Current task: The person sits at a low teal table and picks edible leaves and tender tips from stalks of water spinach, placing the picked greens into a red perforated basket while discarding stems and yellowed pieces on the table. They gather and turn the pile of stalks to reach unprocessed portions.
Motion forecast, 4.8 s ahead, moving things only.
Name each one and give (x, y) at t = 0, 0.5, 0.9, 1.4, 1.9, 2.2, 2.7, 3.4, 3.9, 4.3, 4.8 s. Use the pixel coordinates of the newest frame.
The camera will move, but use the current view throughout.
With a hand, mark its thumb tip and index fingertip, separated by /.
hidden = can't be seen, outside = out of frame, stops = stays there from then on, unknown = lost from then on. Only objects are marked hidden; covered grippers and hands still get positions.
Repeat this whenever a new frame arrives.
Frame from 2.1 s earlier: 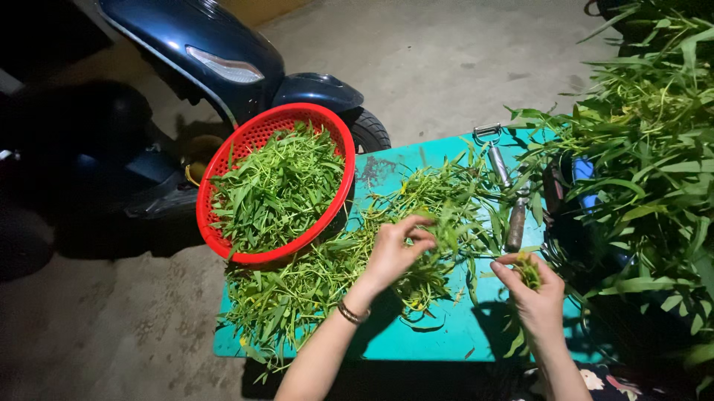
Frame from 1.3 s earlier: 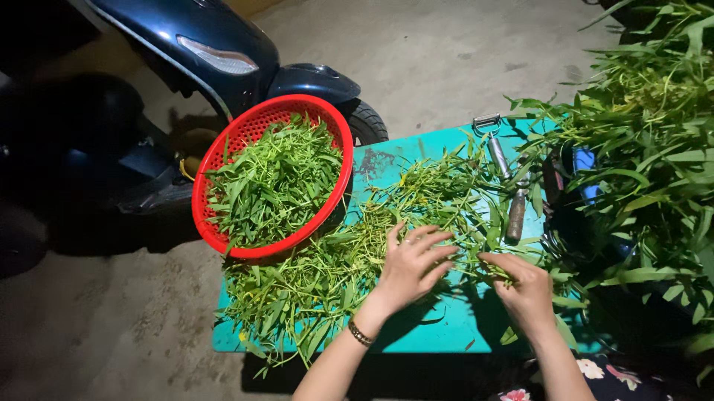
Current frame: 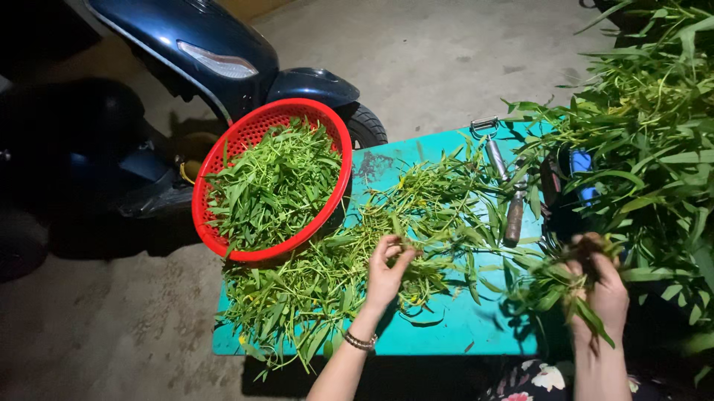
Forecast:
bunch of picked water spinach tips: (567, 284) (553, 283) (537, 284) (524, 289) (498, 291) (519, 301) (506, 296) (531, 289) (528, 297) (532, 283) (515, 282)
long water spinach stalk: hidden hidden hidden hidden hidden hidden hidden hidden (438, 173) (392, 192) (384, 261)
left hand: (412, 252)/(407, 241) (403, 243)/(407, 240) (408, 245)/(412, 245) (411, 244)/(411, 241) (442, 260)/(441, 256) (394, 248)/(390, 241) (470, 277)/(465, 270) (397, 207)/(396, 197) (437, 174)/(430, 170) (385, 198)/(382, 196) (384, 257)/(384, 262)
right hand: (598, 249)/(593, 236) (540, 249)/(535, 249) (508, 260)/(508, 256) (489, 266)/(486, 252) (458, 279)/(456, 263) (526, 248)/(511, 245) (491, 260)/(480, 257) (548, 251)/(532, 253) (531, 246)/(519, 250) (508, 253)/(511, 252) (487, 261)/(483, 253)

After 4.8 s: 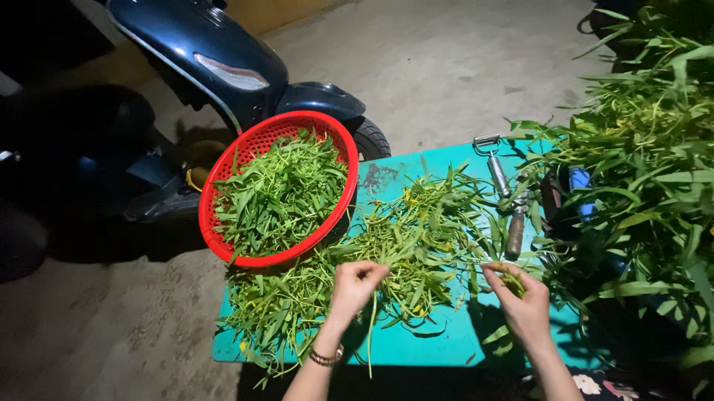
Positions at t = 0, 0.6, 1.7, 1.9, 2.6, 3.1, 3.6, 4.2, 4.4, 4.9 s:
bunch of picked water spinach tips: (515, 296) (523, 306) (563, 321) (567, 309) (556, 300) (545, 310) (565, 300) (536, 308) (535, 309) (550, 307)
long water spinach stalk: (385, 272) (412, 295) hidden hidden hidden hidden hidden hidden hidden hidden
left hand: (386, 268)/(385, 273) (410, 296)/(407, 299) (465, 272)/(461, 268) (480, 260)/(478, 254) (437, 263)/(440, 254) (440, 278)/(438, 273) (413, 280)/(409, 280) (412, 293)/(411, 285) (412, 296)/(412, 291) (367, 277)/(364, 273)
right hand: (487, 275)/(483, 266) (475, 308)/(462, 265) (586, 280)/(565, 275) (608, 282)/(593, 281) (529, 277)/(532, 270) (495, 304)/(486, 270) (566, 271)/(563, 269) (489, 306)/(478, 270) (481, 292)/(481, 271) (563, 275)/(556, 268)

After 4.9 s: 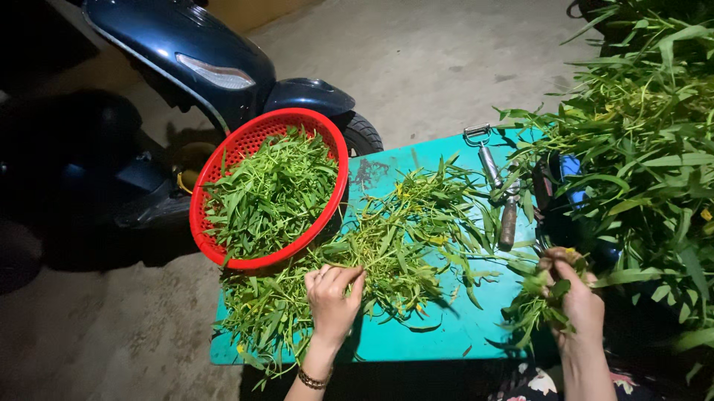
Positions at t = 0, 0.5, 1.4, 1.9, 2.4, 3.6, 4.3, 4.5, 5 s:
bunch of picked water spinach tips: (547, 295) (560, 293) (551, 295) (542, 293) (538, 291) (509, 302) (555, 290) (556, 289) (547, 291)
left hand: (364, 274)/(360, 270) (340, 264)/(336, 254) (402, 239)/(406, 230) (408, 240)/(409, 232) (411, 243)/(410, 239) (416, 288)/(418, 288) (386, 257)/(390, 244) (411, 252)/(419, 243) (443, 247)/(445, 235)
right hand: (559, 263)/(552, 256) (585, 262)/(583, 259) (533, 263)/(539, 264) (515, 267)/(518, 268) (511, 267)/(516, 267) (480, 285)/(478, 274) (535, 263)/(534, 262) (536, 263)/(535, 261) (529, 263)/(527, 262)

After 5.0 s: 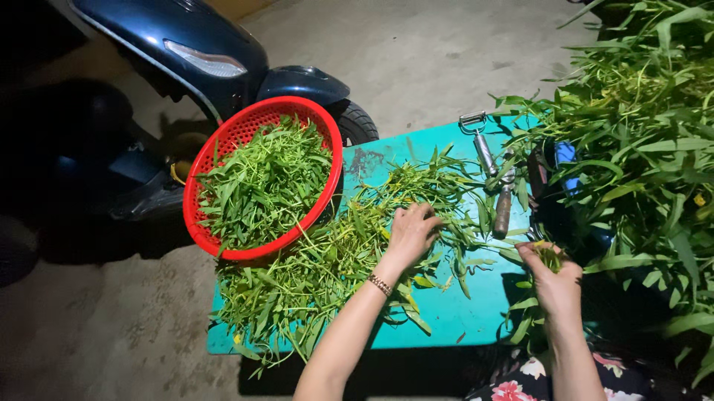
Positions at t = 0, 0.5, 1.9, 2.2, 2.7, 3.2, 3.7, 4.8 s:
bunch of picked water spinach tips: (541, 278) (508, 280) (522, 292) (511, 290) (507, 287) (507, 281) (502, 295) (518, 284)
left hand: (438, 236)/(441, 224) (448, 247)/(442, 238) (379, 242)/(383, 209) (463, 265)/(464, 244) (439, 234)/(438, 225) (470, 246)/(466, 239) (480, 247)/(477, 241) (377, 260)/(379, 227)
right hand: (524, 251)/(522, 250) (486, 260)/(486, 247) (527, 245)/(517, 241) (505, 251)/(493, 247) (511, 242)/(498, 238) (486, 250)/(480, 242) (501, 247)/(494, 246) (543, 240)/(535, 236)

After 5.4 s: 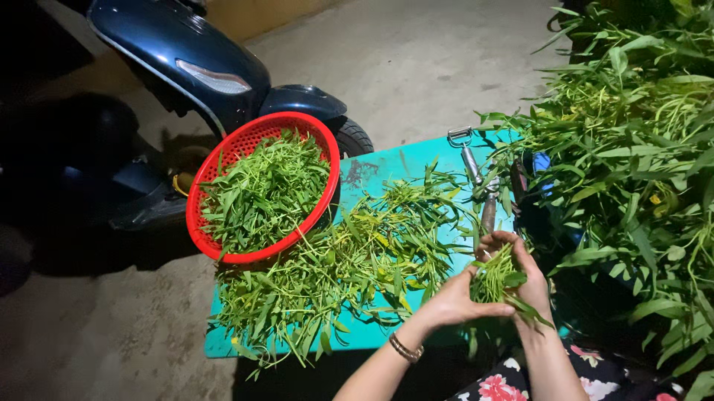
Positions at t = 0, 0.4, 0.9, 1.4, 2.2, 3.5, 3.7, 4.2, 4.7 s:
bunch of picked water spinach tips: (495, 281) (469, 278) (445, 281) (446, 289) (435, 300) (444, 296) (440, 295) (442, 296) (433, 295)
left hand: (508, 310)/(494, 268) (468, 294)/(464, 275) (452, 290)/(440, 274) (450, 297)/(453, 294) (437, 293)/(449, 297) (445, 306)/(454, 302) (438, 302)/(447, 300) (448, 305)/(459, 301) (433, 297)/(446, 295)
right hand: (521, 239)/(496, 233) (524, 240)/(518, 227) (465, 280)/(468, 255) (498, 257)/(498, 249) (501, 255)/(502, 254) (526, 252)/(527, 251) (505, 253)/(506, 256) (463, 277)/(465, 270) (499, 262)/(500, 255)

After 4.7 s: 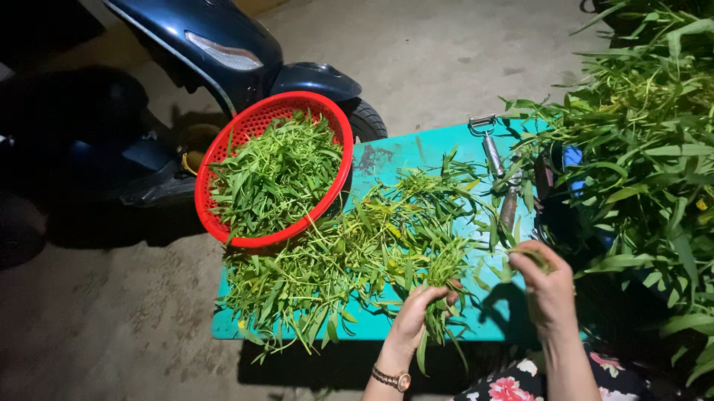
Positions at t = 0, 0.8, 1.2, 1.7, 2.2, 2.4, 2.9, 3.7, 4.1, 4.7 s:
bunch of picked water spinach tips: (441, 285) (429, 280) (424, 274) (283, 164) (283, 154) stops
left hand: (441, 288)/(454, 286) (444, 282)/(444, 273) (433, 277)/(432, 267) (290, 166)/(295, 166) (301, 170)/(282, 156) (350, 181)/(341, 163) (435, 188)/(438, 182) (427, 222)/(429, 191) (457, 275)/(456, 235) (437, 265)/(431, 240)
right hand: (512, 257)/(514, 249) (455, 288)/(458, 274) (467, 284)/(472, 273) (490, 262)/(490, 251) (501, 266)/(500, 260) (510, 256)/(510, 253) (515, 250)/(507, 259) (518, 246)/(512, 250) (468, 278)/(464, 260) (486, 264)/(486, 258)

